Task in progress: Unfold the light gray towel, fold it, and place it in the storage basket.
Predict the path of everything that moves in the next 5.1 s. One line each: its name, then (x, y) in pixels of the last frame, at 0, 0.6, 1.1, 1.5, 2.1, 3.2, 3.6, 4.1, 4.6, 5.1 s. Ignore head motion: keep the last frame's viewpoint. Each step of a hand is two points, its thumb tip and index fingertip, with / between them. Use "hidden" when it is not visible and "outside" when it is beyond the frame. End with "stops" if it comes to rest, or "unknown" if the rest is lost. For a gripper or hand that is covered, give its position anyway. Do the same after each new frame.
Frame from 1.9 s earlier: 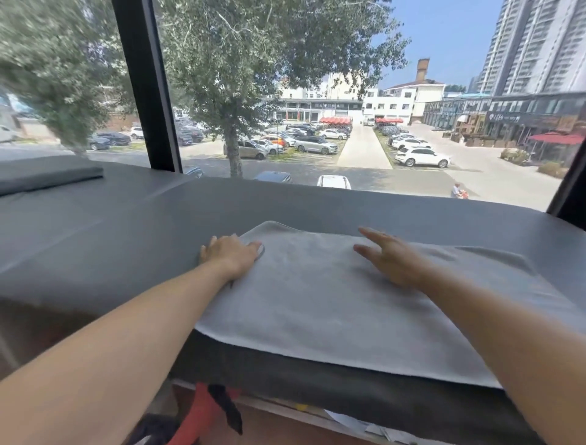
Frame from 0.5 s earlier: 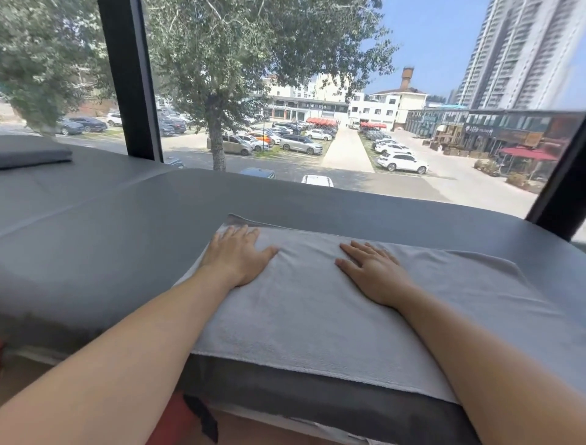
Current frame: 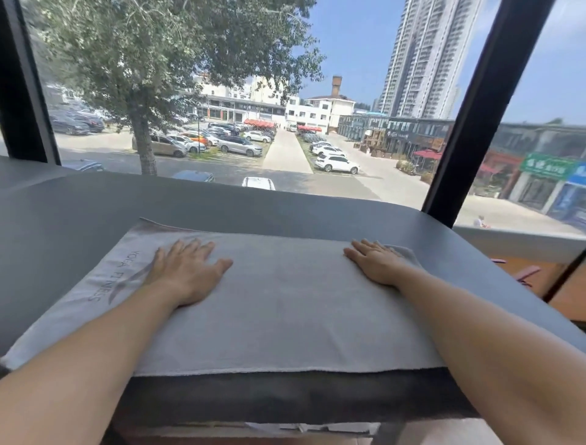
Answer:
light gray towel: (270, 298) (256, 300) (258, 294) (295, 297) (327, 322) (213, 321) (215, 322) (211, 318) (196, 311) (203, 314)
left hand: (227, 256)/(210, 240) (453, 367)/(436, 314) (481, 369)/(458, 335) unknown
right hand: (345, 250)/(353, 241) (406, 258)/(400, 254) (418, 261)/(399, 246) (424, 238)/(418, 233) (305, 161)/(305, 157) (181, 234)/(188, 234) (188, 225)/(190, 227) (184, 208)/(187, 211) (175, 224)/(184, 232) (165, 231)/(189, 241)

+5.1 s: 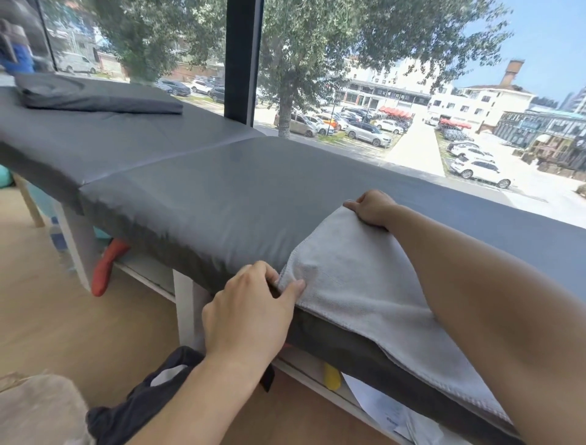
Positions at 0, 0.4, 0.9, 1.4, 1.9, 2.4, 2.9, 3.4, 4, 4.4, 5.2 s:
light gray towel: (371, 289) (402, 310) (442, 345) (426, 301) (428, 281) (443, 292) (451, 299) (446, 298) (451, 302) (433, 295) (427, 295)
left hand: (304, 270)/(276, 285) (287, 271)/(272, 287) (345, 221)/(336, 226) (360, 185)/(355, 189) (361, 216)/(349, 209) (346, 279)/(333, 270) (345, 302)/(327, 294) (335, 295)/(328, 288) (382, 239)/(383, 231) (404, 269)/(382, 241) (406, 283)/(372, 239)
right hand: (344, 201)/(358, 216) (395, 234)/(401, 235) (553, 287)/(533, 268) (538, 234)/(523, 236) (545, 251)/(582, 251) (573, 342)/outside outside outside (519, 257)/(497, 256) (416, 289)/(420, 253) (455, 296)/(459, 265)

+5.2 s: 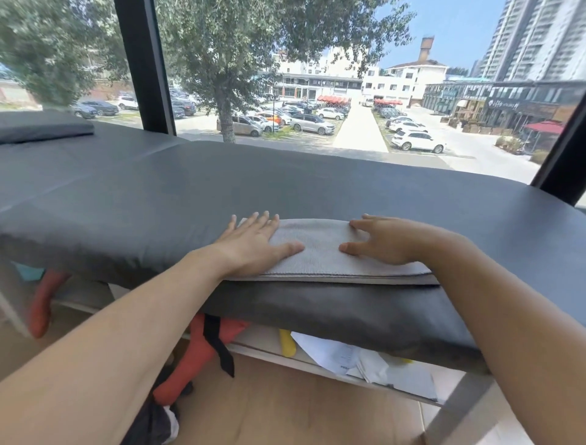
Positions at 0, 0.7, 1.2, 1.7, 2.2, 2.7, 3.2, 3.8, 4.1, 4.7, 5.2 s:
light gray towel: (325, 248) (311, 247) (329, 250) (325, 222) (322, 234) (323, 236) (324, 239) (328, 246) (330, 248) (323, 251) (333, 253)
left hand: (299, 241)/(277, 213) (303, 260)/(307, 222) (264, 250)/(284, 243) (260, 153)/(254, 150) (252, 175)/(252, 170) (252, 180)/(258, 183) (249, 195)/(258, 191) (243, 259)/(251, 253) (242, 281)/(251, 265) (313, 234)/(300, 210) (320, 258)/(303, 218)
right hand: (336, 241)/(346, 218) (314, 257)/(297, 253) (398, 245)/(388, 248) (389, 162)/(396, 155) (380, 186)/(384, 181) (378, 185)/(379, 181) (397, 192)/(401, 191) (428, 262)/(408, 254) (428, 271)/(406, 262) (315, 242)/(321, 215) (357, 242)/(375, 219)

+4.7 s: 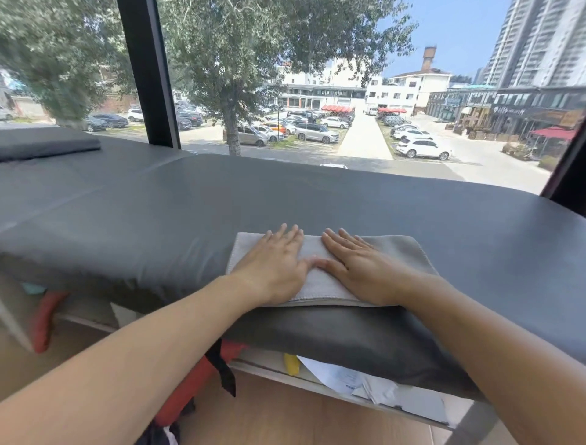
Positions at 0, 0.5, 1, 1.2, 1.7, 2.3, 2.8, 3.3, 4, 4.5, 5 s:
light gray towel: (325, 269) (336, 270) (342, 269) (355, 267) (387, 265) (322, 269) (328, 267) (317, 270) (321, 275) (332, 270) (327, 286)
left hand: (315, 252)/(301, 226) (321, 278)/(305, 235) (330, 294)/(315, 239) (363, 261)/(345, 228) (399, 282)/(386, 244) (282, 220)/(290, 224) (294, 233)/(284, 228) (283, 232)/(278, 220) (309, 247)/(304, 225) (310, 248)/(304, 229) (305, 246)/(283, 257)
right hand: (317, 260)/(323, 231) (360, 261)/(378, 234) (387, 261)/(417, 275) (401, 246)/(412, 254) (412, 202)/(406, 208) (290, 242)/(297, 247) (306, 227)/(314, 217) (269, 294)/(283, 228) (318, 249)/(325, 227) (337, 242)/(359, 236) (357, 280)/(364, 271)

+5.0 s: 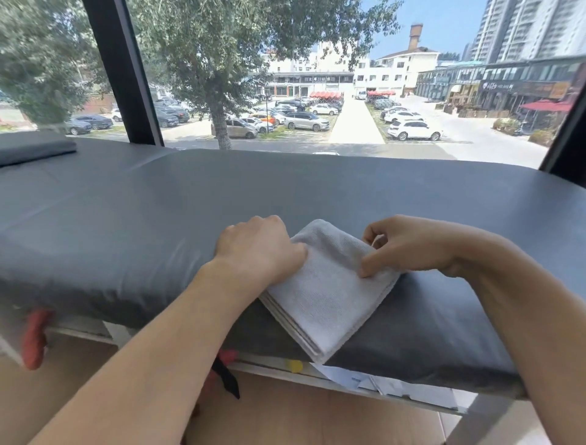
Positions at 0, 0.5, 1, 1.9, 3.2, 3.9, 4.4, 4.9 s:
light gray towel: (325, 284) (315, 251) (311, 249) (317, 270) outside outside outside outside
left hand: (298, 242)/(275, 256) (287, 243)/(289, 226) (269, 248)/(281, 222) (293, 282)/(296, 252) outside outside outside outside
right hand: (356, 275)/(363, 265) (335, 228)/(329, 213) (348, 241)/(341, 227) (322, 269)/(328, 252) outside outside outside outside

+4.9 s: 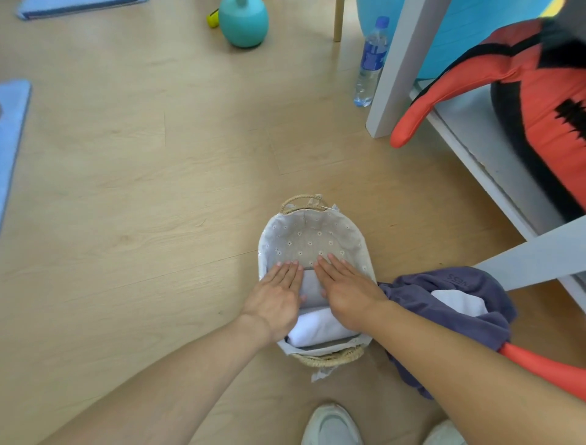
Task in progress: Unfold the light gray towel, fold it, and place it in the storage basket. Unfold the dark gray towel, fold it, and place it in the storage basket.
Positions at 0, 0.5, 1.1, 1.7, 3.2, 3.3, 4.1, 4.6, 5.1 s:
left hand: (304, 290)/(300, 260) (312, 311)/(300, 264) (294, 301)/(297, 263) (296, 306)/(298, 274) unknown
right hand: (325, 283)/(317, 255) (320, 282)/(313, 257) (314, 298)/(307, 263) (313, 307)/(306, 268) unknown

